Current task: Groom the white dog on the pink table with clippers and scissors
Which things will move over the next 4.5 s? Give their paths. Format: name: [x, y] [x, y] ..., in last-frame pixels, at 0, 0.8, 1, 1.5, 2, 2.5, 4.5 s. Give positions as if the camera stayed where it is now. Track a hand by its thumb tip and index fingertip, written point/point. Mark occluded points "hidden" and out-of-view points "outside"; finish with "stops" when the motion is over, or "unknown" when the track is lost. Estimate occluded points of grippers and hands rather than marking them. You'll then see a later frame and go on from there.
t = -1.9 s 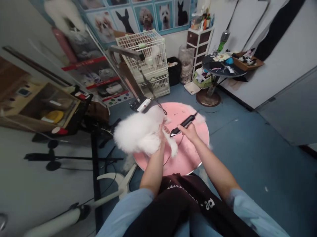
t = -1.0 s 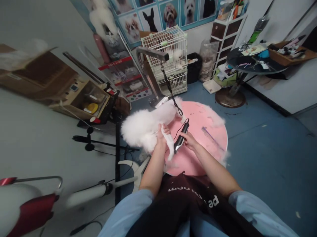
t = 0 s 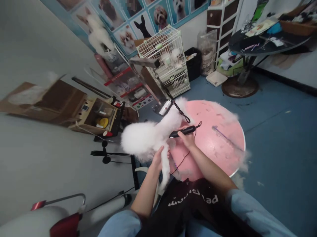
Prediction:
black corded hair clippers: [183, 132] [179, 139] [175, 142] [167, 147] [174, 146] [177, 150] [164, 140]
fluffy white dog: [153, 135] [154, 133] [156, 133] [159, 131] [161, 129] [159, 129] hidden
left hand: [164, 146]/[168, 149] [155, 149]/[159, 155] [153, 148]/[157, 156] [151, 149]/[152, 160] [157, 160]/[154, 171] [161, 168]/[157, 177] unknown
right hand: [178, 134]/[180, 132] [177, 139]/[178, 139] unknown

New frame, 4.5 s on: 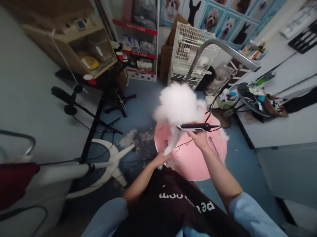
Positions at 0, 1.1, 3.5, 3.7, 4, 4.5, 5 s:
black corded hair clippers: [195, 126] [163, 111] [199, 133] [192, 133] [193, 130] [186, 138] [193, 140]
fluffy white dog: hidden [188, 109] [176, 113] [174, 113] [171, 113] [170, 114] [170, 116]
right hand: [185, 132]/[188, 128] [166, 121]/[167, 114] [190, 133]/[191, 132] [186, 135]/[188, 132] [185, 132]/[186, 131] [184, 139]/[186, 136] [188, 138]/[189, 136]

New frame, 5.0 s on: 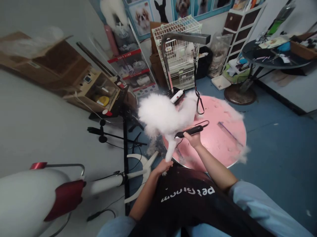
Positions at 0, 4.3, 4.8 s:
black corded hair clippers: [190, 132] [175, 150] [180, 151]
right hand: [183, 132]/[185, 130] [173, 157]/[175, 154] [178, 157]/[177, 154]

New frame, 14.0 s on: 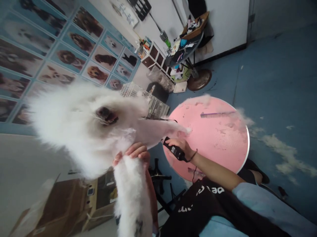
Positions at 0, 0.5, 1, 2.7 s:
black corded hair clippers: [174, 149] [176, 127] [174, 131] hidden
fluffy white dog: [106, 128] [101, 135] [99, 136] [113, 120]
left hand: [114, 156]/[124, 155] [115, 163]/[126, 161] [118, 161]/[126, 159] [127, 135]/[135, 124]
right hand: [167, 150]/[166, 146] [171, 130]/[170, 127] [170, 136]/[172, 132] unknown

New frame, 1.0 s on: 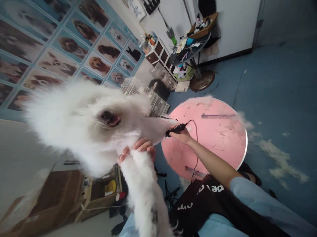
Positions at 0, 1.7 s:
fluffy white dog: [106, 128] [124, 113]
left hand: [123, 154]/[130, 153] [135, 129]/[143, 119]

